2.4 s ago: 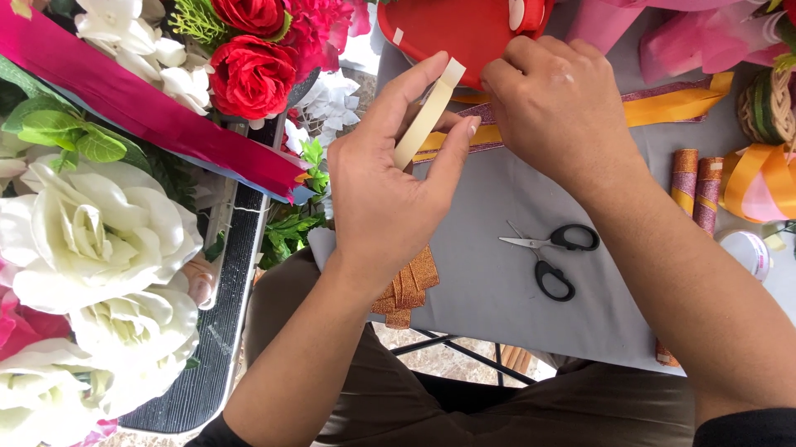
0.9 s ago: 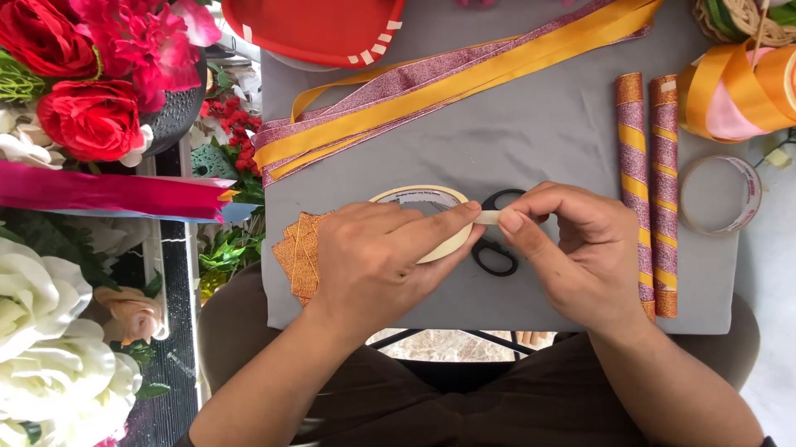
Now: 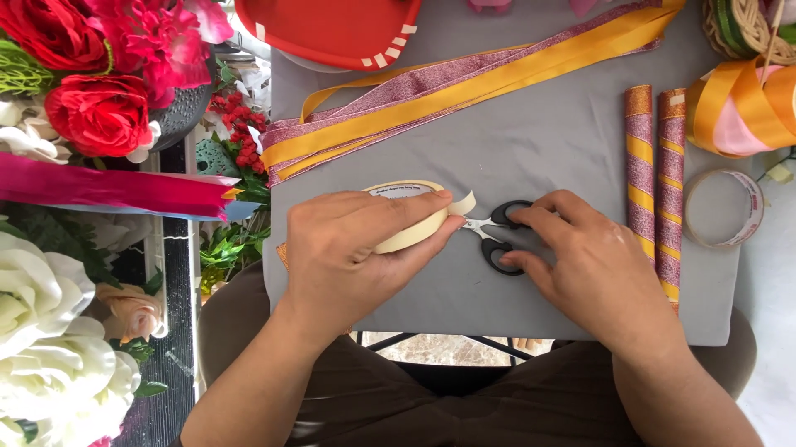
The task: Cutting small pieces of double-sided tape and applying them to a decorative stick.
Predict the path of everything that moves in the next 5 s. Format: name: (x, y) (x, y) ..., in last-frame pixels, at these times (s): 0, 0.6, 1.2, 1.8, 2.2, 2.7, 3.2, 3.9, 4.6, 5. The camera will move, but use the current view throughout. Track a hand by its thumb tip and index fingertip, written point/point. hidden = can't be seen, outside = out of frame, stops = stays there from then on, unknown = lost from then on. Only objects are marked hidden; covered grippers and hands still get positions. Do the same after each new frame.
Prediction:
cream double-sided tape roll: (405, 216) (403, 229) (418, 241) (416, 241) (412, 239) (410, 237) (385, 218) (405, 219) (415, 224) (405, 220)
small black-handled scissors: (490, 231) (529, 271) (507, 281) (505, 277) (506, 274) (506, 265) (510, 246) (498, 253) (497, 251) (499, 245)
small cut piece of tape: hidden hidden hidden hidden hidden hidden (496, 200) (474, 231) (468, 249) (451, 250)
left hand: (459, 213)/(447, 202) (463, 234)/(446, 216) (477, 250)/(462, 232) (472, 245)/(459, 233) (469, 242)/(459, 227) (464, 238)/(451, 223) (429, 211)/(425, 191) (458, 233)/(429, 150) (453, 236)/(443, 166) (450, 225)/(441, 170)
right hand: (504, 256)/(514, 215) (526, 348)/(498, 270) (496, 358)/(511, 285) (473, 342)/(520, 291) (480, 336)/(518, 297) (473, 317)/(519, 295) (487, 267)/(537, 269) (476, 290)/(528, 246) (484, 280)/(518, 232) (500, 276)/(516, 220)

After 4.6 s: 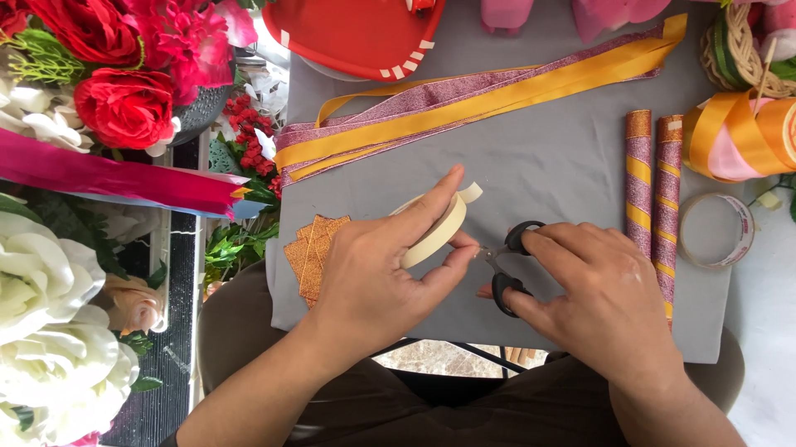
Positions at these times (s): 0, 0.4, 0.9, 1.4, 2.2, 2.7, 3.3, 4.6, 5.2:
cream double-sided tape roll: (427, 228) (418, 224) (405, 219) (393, 221) (387, 204) (387, 206) (396, 205) (454, 244) (436, 248)
small black-handled scissors: (500, 261) (503, 255) (477, 249) (469, 247) (469, 247) (469, 247) (469, 247) (579, 223) (578, 231)
small cut piece of tape: (481, 252) (474, 249) (464, 244) (453, 239) (437, 100) (430, 43) (429, 33) stops
left hand: (462, 242)/(457, 174) (460, 231)/(456, 177) (450, 223)/(433, 156) (446, 235)/(428, 159) (427, 208)/(417, 157) (427, 210)/(417, 159) (439, 213)/(414, 141) (481, 246)/(475, 231) (487, 250)/(481, 236)
right hand: (487, 287)/(523, 242) (502, 285)/(522, 231) (487, 262)/(490, 228) (468, 232)/(471, 232) (452, 10)/(440, 17) (480, 20)/(441, 22) (488, 143)/(486, 132) (506, 245)/(531, 234) (501, 244)/(526, 238)

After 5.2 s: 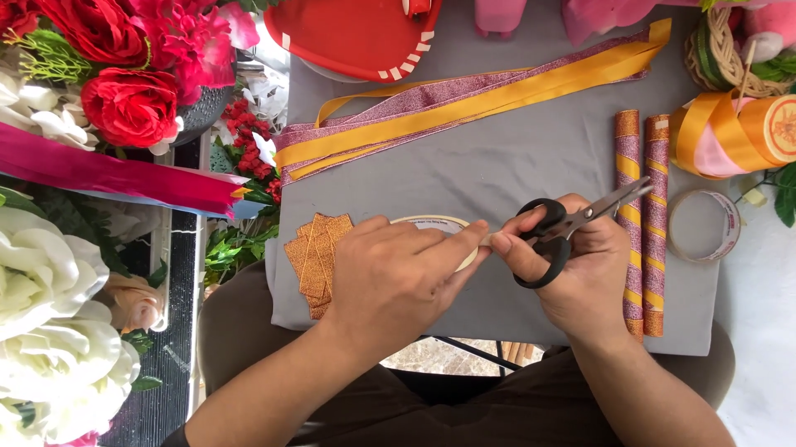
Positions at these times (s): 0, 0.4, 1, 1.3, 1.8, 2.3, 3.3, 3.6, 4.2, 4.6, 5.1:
cream double-sided tape roll: (435, 242) (433, 240) (411, 231) (412, 233) (412, 233) (413, 232) (405, 215) (421, 215) (435, 231) (435, 234) (420, 240)
small black-handled scissors: (572, 223) (573, 226) (489, 280) (490, 275) (490, 275) (488, 270) (493, 258) (489, 261) (489, 255) (491, 251) (552, 262)
small cut piece of tape: hidden hidden hidden hidden hidden hidden (483, 225) (473, 238) (471, 243) (471, 247) hidden
left hand: (485, 243)/(479, 229) (479, 240)/(476, 231) (459, 227)/(451, 223) (463, 229)/(454, 228) (462, 228)/(453, 226) (462, 227)/(455, 226) (448, 209)/(431, 180) (468, 229)/(437, 154) (456, 225)/(455, 180) (461, 230)/(464, 193) (471, 231)/(446, 210)
right hand: (499, 238)/(522, 232) (503, 237)/(531, 232) (478, 307)/(465, 287) (474, 312)/(482, 292) (467, 305)/(494, 296) (470, 297)/(495, 297) (460, 287)/(510, 271) (462, 283)/(514, 268) (467, 276)/(511, 244) (460, 285)/(514, 236) (513, 306)/(544, 251)

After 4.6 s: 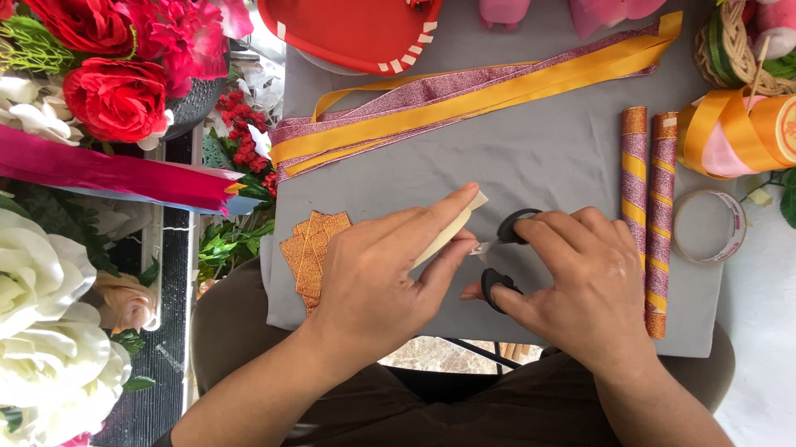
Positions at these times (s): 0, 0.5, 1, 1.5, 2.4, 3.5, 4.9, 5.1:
cream double-sided tape roll: (439, 236) (423, 241) (422, 237) (426, 246) (425, 247) (418, 237) (412, 194) (407, 194)
small black-handled scissors: (495, 252) (560, 265) (508, 286) (502, 284) (501, 275) (512, 264) (491, 246) (492, 246)
small cut piece of tape: hidden hidden hidden hidden (490, 233) (505, 222) (470, 237) (468, 242)
left hand: (466, 232)/(470, 193) (476, 232)/(450, 211) (477, 232)/(467, 201) (469, 234)/(480, 199) (465, 232)/(478, 201) (466, 228)/(442, 178) (471, 227)/(469, 232) (468, 228)/(470, 231)
right hand: (462, 286)/(518, 236) (518, 309)/(550, 252) (475, 324)/(516, 301) (469, 320)/(503, 296) (464, 314)/(504, 295) (474, 293)/(520, 275) (467, 271)/(515, 225) (473, 265)/(519, 223)

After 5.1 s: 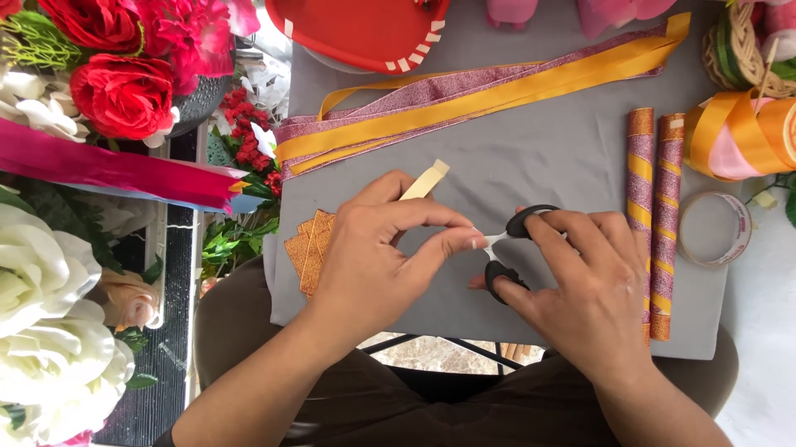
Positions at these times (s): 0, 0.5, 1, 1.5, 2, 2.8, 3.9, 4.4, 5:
cream double-sided tape roll: (414, 194) (421, 198) (407, 175) (428, 202) (378, 181) (248, 126) (284, 124) (244, 116) (252, 118)
small cut piece of tape: hidden hidden hidden hidden hidden hidden (324, 120) (371, 69) (370, 69)
small cut piece of tape: (475, 242) (474, 235) (472, 228) (488, 236) (455, 207) hidden (373, 69) stops
left hand: (476, 228)/(478, 231) (469, 228)/(467, 237) (471, 214)/(473, 218) (480, 231)/(466, 244) (437, 202)/(437, 210) (255, 100)/(312, 132) (318, 122)/(342, 150) (259, 95)/(308, 122) (271, 100)/(316, 126)
right hand: (478, 265)/(525, 223) (470, 275)/(527, 226) (501, 279)/(515, 233) (482, 255)/(480, 234) (468, 196)/(470, 207) (381, 42)/(391, 56) (337, 101)/(336, 105) (375, 41)/(378, 53) (363, 60)/(361, 67)

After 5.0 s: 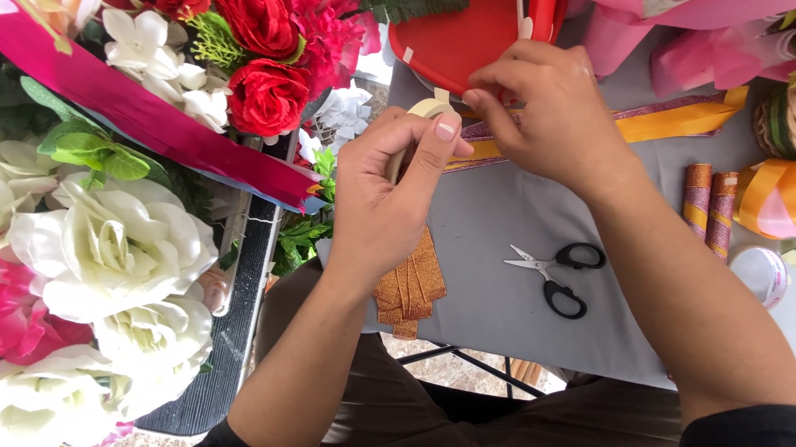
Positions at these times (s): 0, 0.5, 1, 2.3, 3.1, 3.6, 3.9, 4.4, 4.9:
cream double-sided tape roll: (419, 137) (434, 141) (428, 136) (568, 268) (538, 255) (521, 242) (522, 242) (527, 253) (532, 264)
small black-handled scissors: (552, 271) (552, 271) (552, 271) (552, 271) (552, 271) (550, 271) (587, 272) (592, 305) (582, 308)
left hand: (450, 125)/(468, 150) (463, 131)/(477, 151) (460, 128)/(474, 152) (565, 284)/(615, 219) (602, 284)/(595, 259) (577, 260)/(578, 241) (575, 255)/(574, 238) (579, 265)/(575, 242) (576, 273)/(576, 247)
right hand: (474, 93)/(470, 98) (490, 75)/(491, 83) (476, 86)/(483, 95) (600, 256)/(601, 266) (617, 271)/(606, 279) (563, 299)/(581, 256) (599, 287)/(598, 264) (592, 362)/(592, 312) (577, 362)/(586, 319)

